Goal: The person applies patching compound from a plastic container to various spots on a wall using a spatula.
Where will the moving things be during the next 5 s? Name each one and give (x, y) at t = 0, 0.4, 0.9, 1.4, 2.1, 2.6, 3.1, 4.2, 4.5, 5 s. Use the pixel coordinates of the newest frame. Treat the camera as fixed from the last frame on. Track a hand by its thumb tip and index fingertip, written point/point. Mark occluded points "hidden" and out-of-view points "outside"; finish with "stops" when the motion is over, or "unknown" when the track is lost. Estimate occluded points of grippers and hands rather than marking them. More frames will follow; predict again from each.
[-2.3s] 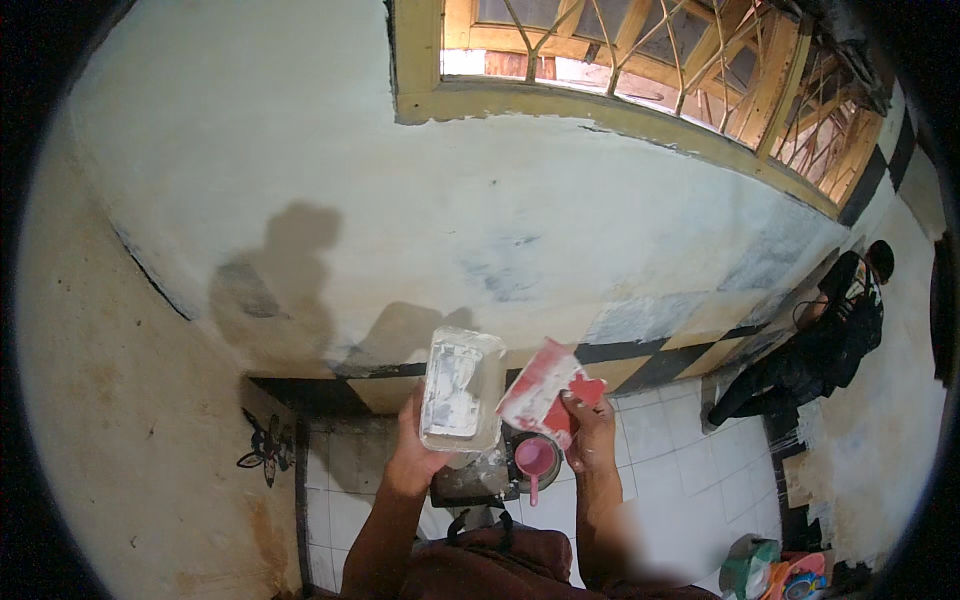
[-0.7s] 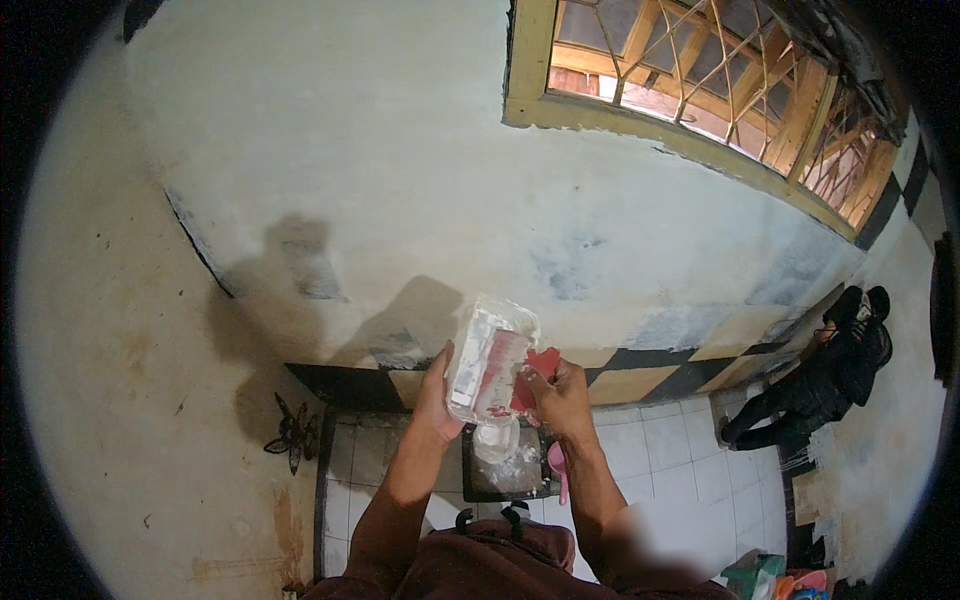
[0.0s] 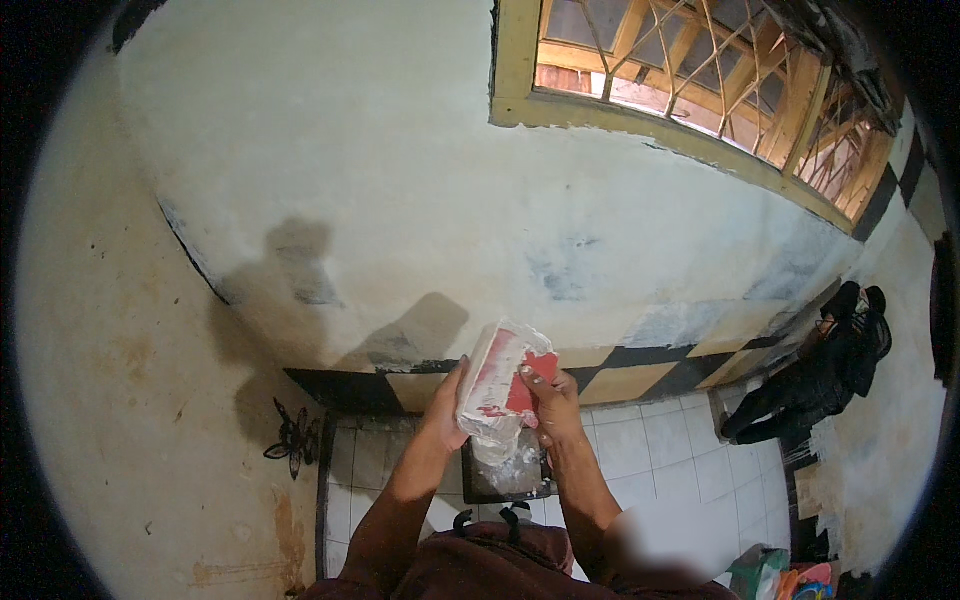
clear rectangular plastic container: (498, 378) (485, 401) (464, 417) (425, 446) (429, 451) (427, 453) (433, 449) stops
red plastic spatula: (510, 376) (598, 369) (579, 336) (559, 286) (592, 276) (571, 284) (584, 266) (582, 254) (531, 316) (587, 303)
left hand: (461, 360)/(491, 361) (449, 388)/(482, 384) (432, 411)/(458, 404) (394, 444)/(414, 435) (391, 448)/(418, 440) (394, 450)/(420, 441) (399, 447)/(424, 439) (408, 444)/(432, 436) (407, 444)/(429, 435) (408, 447)/(422, 436)
right hand: (530, 370)/(524, 366) (601, 379)/(603, 371) (567, 348)/(570, 354) (549, 301)/(551, 308) (576, 293)/(579, 292) (556, 307)/(556, 301) (561, 290)/(568, 278) (559, 284)/(565, 276) (525, 341)/(524, 334) (582, 326)/(582, 318)

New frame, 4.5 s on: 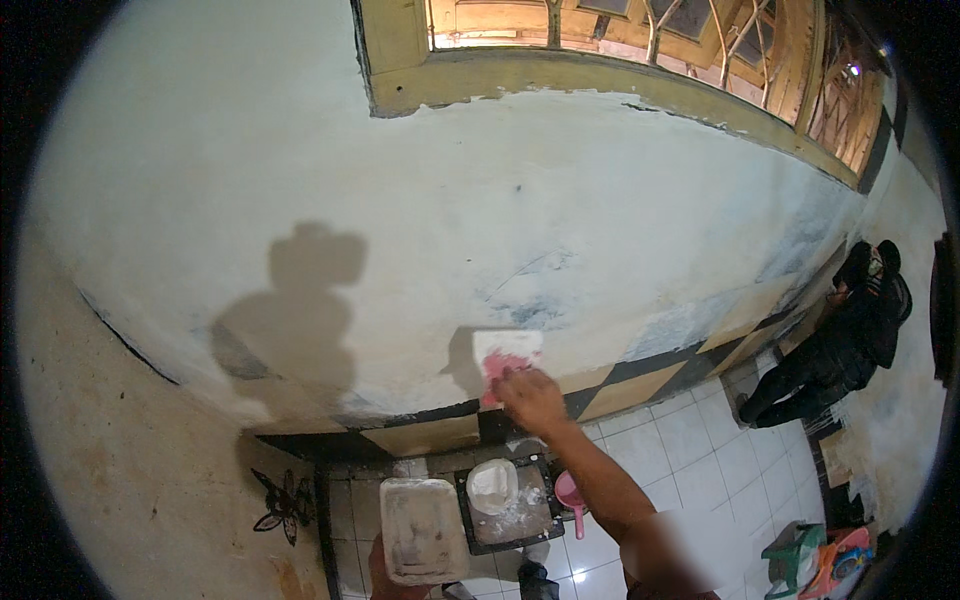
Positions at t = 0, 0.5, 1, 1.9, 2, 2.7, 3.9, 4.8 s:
red plastic spatula: (506, 361) (576, 332) (483, 349) (486, 275) (495, 276) (494, 291) (565, 321) (510, 329)
left hand: (379, 534)/(406, 516) (379, 541)/(397, 520) (396, 544)/(409, 520) (386, 547)/(407, 531) (385, 545)/(410, 532) (395, 533)/(431, 519) (387, 540)/(414, 528) (387, 536)/(418, 526)
right hand: (503, 393)/(500, 386) (574, 362)/(572, 352) (484, 380)/(479, 363) (510, 339)/(497, 316) (510, 334)/(496, 309) (503, 336)/(481, 312) (562, 347)/(565, 322) (500, 348)/(498, 339)

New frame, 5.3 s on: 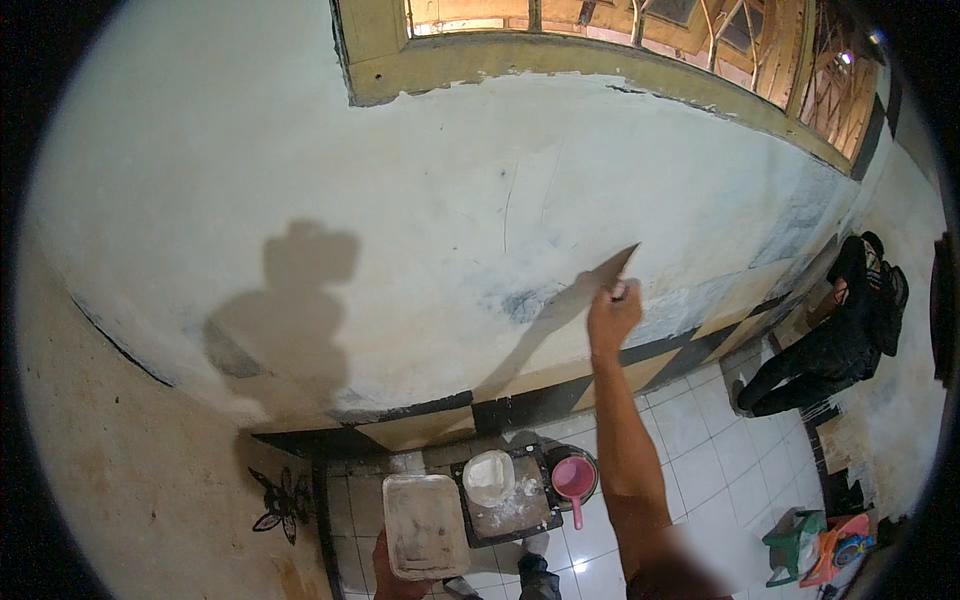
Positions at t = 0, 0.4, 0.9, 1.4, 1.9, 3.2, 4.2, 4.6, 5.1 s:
red plastic spatula: (621, 273) (459, 352) (470, 263) (571, 141) (568, 310) (482, 372) (645, 240) (446, 380) (491, 267)
left hand: (383, 526)/(416, 516) (381, 528)/(414, 516) (387, 526)/(416, 512) (444, 564)/(414, 526) (391, 538)/(411, 519) (391, 526)/(421, 509) (385, 527)/(410, 509) (407, 535)/(420, 512) (407, 534)/(424, 513)
right hand: (600, 283)/(604, 282) (458, 388)/(451, 377) (457, 282)/(457, 270) (560, 192)/(564, 190) (568, 347)/(556, 323) (479, 408)/(468, 381) (624, 252)/(628, 257) (451, 409)/(439, 393) (481, 301)/(481, 287)

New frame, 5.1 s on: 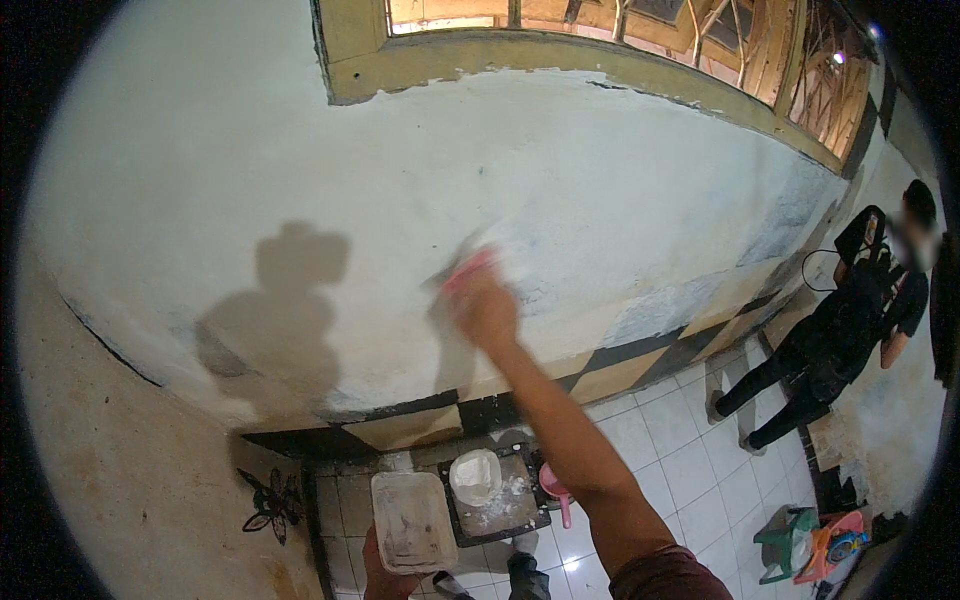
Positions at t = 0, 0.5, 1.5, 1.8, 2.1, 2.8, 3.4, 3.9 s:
clear rectangular plastic container: (414, 522) (420, 519) (413, 525) (403, 524) (392, 529) (386, 534) (381, 538) (380, 542)
red plastic spatula: (475, 265) (579, 302) (416, 355) (487, 333) (531, 357) (542, 345) (379, 295) (527, 285)
left hand: (393, 532)/(410, 512) (385, 524)/(410, 509) (378, 529)/(402, 515) (393, 540)/(401, 518) (369, 540)/(386, 520) (346, 536)/(377, 520) (378, 552)/(372, 525) (343, 547)/(370, 530)
right hand: (465, 300)/(465, 286) (569, 325)/(572, 316) (407, 385)/(408, 365) (481, 359)/(477, 352) (527, 382)/(532, 374) (523, 363)/(529, 362) (383, 348)/(374, 339) (514, 314)/(519, 318)

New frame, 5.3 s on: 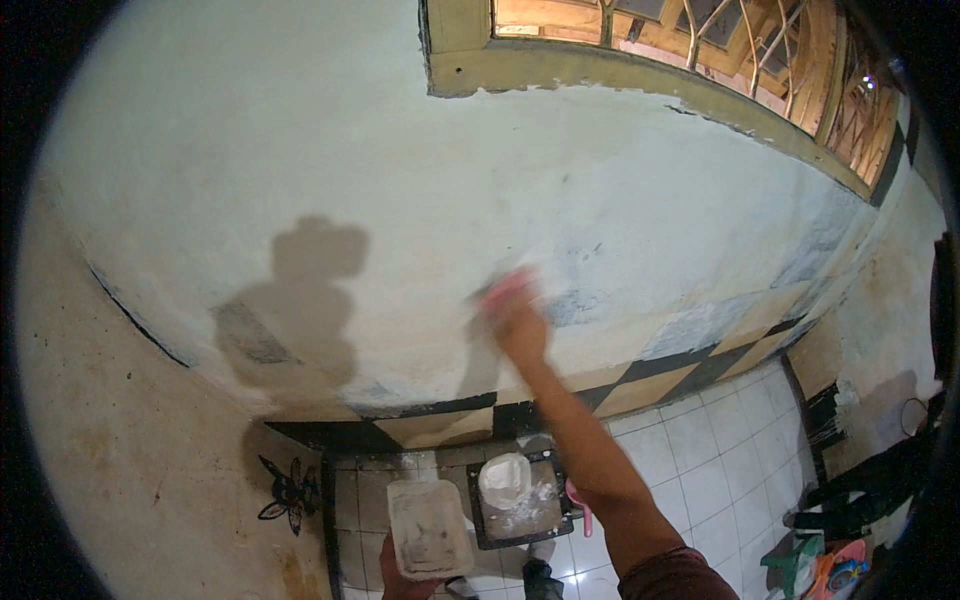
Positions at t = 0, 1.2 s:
red plastic spatula: (511, 288) (572, 295)
right hand: (498, 321)/(502, 312) (549, 314)/(557, 303)

